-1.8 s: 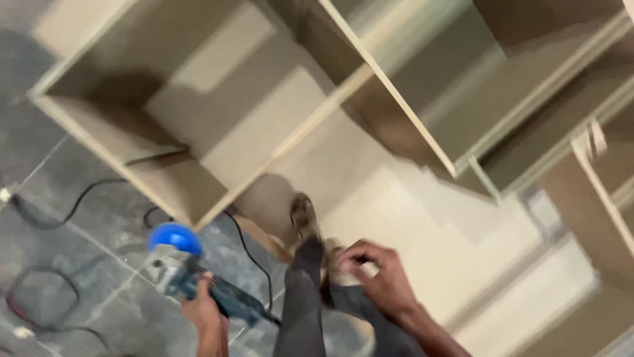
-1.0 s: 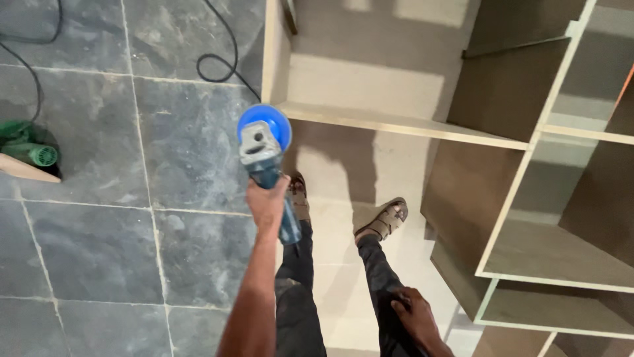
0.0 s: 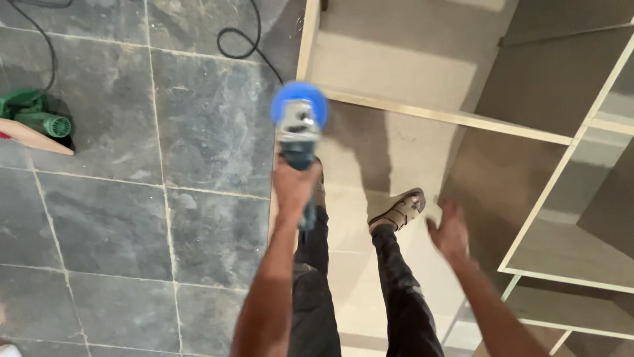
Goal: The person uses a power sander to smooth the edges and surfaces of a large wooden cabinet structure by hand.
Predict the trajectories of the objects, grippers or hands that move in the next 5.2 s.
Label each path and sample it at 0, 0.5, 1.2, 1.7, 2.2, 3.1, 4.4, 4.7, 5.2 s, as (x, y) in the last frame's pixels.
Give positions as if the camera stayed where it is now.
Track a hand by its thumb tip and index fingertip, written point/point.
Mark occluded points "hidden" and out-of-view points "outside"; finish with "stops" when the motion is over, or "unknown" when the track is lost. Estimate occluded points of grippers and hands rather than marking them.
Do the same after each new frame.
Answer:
corded power sander with blue disc: (298, 147) (308, 148) (263, 136) (396, 152) (279, 138) (250, 142) (541, 182) (524, 157) (570, 111)
left hand: (317, 162)/(297, 153) (325, 166)/(306, 157) (286, 146)/(276, 144) (407, 176)/(389, 163) (300, 145)/(289, 142) (274, 146)/(260, 144) (542, 207)/(523, 187) (535, 180)/(515, 167) (567, 136)/(552, 108)
right hand: (427, 221)/(440, 200) (453, 166)/(474, 121) (451, 169)/(473, 120) (473, 165)/(495, 126) (455, 167)/(469, 127) (421, 139)/(449, 100) (519, 257)/(542, 237) (493, 293)/(506, 266) (473, 287)/(497, 269)

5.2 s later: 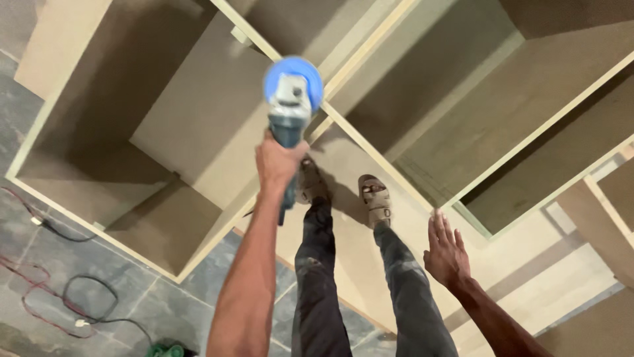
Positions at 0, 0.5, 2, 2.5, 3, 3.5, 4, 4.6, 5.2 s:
corded power sander with blue disc: (288, 124) (171, 60) (122, 5) (278, 127) (367, 212) (396, 231) (463, 263) (422, 225) (392, 248)
left hand: (305, 142)/(281, 133) (196, 64)/(184, 64) (147, 24)/(135, 24) (285, 146)/(267, 136) (377, 233)/(355, 216) (410, 249)/(390, 234) (466, 286)/(446, 263) (436, 244)/(417, 227) (405, 267)/(385, 249)
right hand: (427, 252)/(433, 217) (405, 238)/(430, 211) (312, 143)/(327, 90) (397, 231)/(425, 193) (423, 269)/(431, 245) (447, 335)/(455, 321) (429, 313)/(435, 301) (437, 327)/(443, 314) (453, 284)/(459, 269)

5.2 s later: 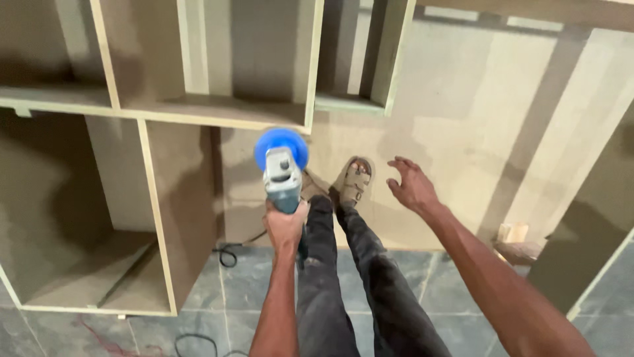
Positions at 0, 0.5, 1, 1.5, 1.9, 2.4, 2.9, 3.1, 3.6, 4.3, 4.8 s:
corded power sander with blue disc: (284, 190) (313, 124) outside outside outside outside outside outside outside (385, 110) (388, 74)
left hand: (304, 200)/(284, 195) (331, 139)/(308, 138) outside outside outside outside outside outside outside (414, 109)/(387, 114) (417, 73)/(391, 79)
right hand: (391, 182)/(392, 163) (413, 167)/(415, 150) (402, 126)/(393, 133) (482, 124)/(473, 139) (500, 102)/(487, 115) (494, 116)/(483, 129) (498, 114)/(485, 127) (507, 104)/(492, 119) (504, 139)/(491, 149) (486, 62)/(476, 28) (498, 13)/outside

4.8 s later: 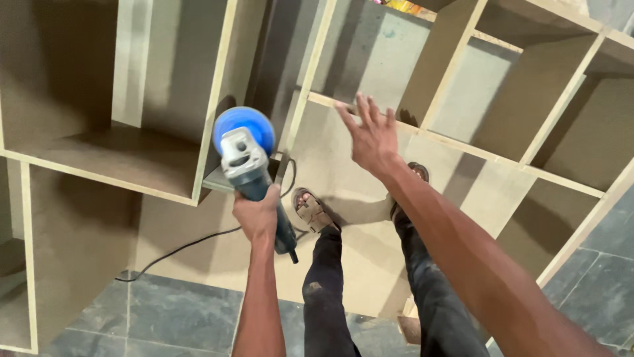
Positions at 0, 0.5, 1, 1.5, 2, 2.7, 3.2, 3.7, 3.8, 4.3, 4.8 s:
corded power sander with blue disc: (252, 178) (352, 168) (299, 156) (461, 199) (563, 226) (619, 176) outside outside outside (580, 33) (526, 125)
left hand: (275, 185)/(258, 181) (363, 186)/(339, 174) (322, 163)/(305, 158) (479, 218)/(451, 204) (572, 250)/(546, 225) (620, 202)/(602, 180) outside outside outside (588, 60)/(562, 51) (532, 150)/(507, 124)
right hand: (364, 143)/(341, 104) (445, 182)/(433, 154) (440, 177)/(432, 143) (554, 218)/(573, 187) (563, 256)/(583, 242) (501, 309)/(499, 298) (514, 297)/(509, 288) (513, 298)/(508, 288) (514, 296)/(509, 288) (529, 266)/(544, 261) (565, 216)/(582, 201)

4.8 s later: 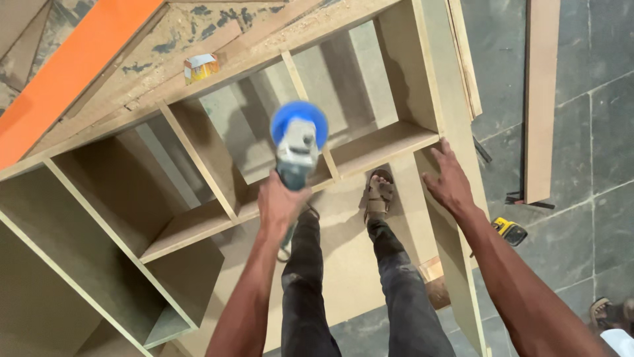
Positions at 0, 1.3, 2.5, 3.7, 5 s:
corded power sander with blue disc: (294, 169) (241, 90) (286, 206) (304, 182) (299, 180)
left hand: (308, 190)/(283, 175) (260, 111)/(241, 97) (281, 227)/(271, 192) (302, 206)/(285, 177) (296, 202)/(282, 175)
right hand: (425, 176)/(434, 149) (415, 180)/(421, 173) (425, 180)/(425, 173) (436, 199)/(439, 162) (424, 195)/(426, 176)

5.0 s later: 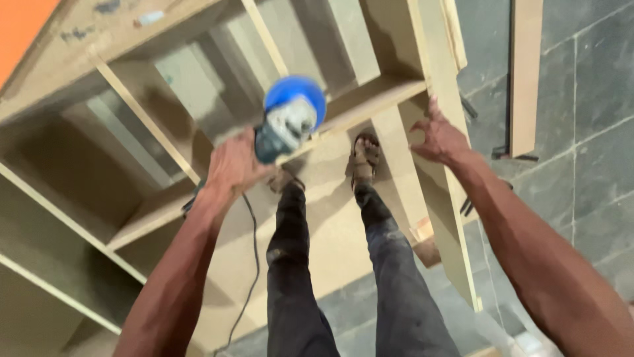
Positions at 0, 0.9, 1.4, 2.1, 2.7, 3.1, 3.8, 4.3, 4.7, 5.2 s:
corded power sander with blue disc: (273, 141) (237, 119) (233, 146) (289, 202) (267, 135) (265, 140) (277, 163) (142, 73) (163, 160) (239, 262)
left hand: (272, 166)/(253, 137) (250, 147)/(225, 122) (245, 177)/(223, 155) (295, 220)/(275, 202) (277, 163)/(254, 143) (270, 170)/(246, 135) (280, 188)/(259, 160) (175, 85)/(151, 80) (186, 162)/(174, 166) (253, 256)/(248, 259)
right hand: (411, 149)/(412, 129) (382, 156)/(372, 120) (354, 163)/(321, 138) (414, 136)/(419, 98) (406, 135)/(410, 112) (406, 138)/(409, 120) (411, 141)/(410, 125) (414, 136)/(413, 121) (409, 106)/(411, 92) (225, 88)/(171, 46)

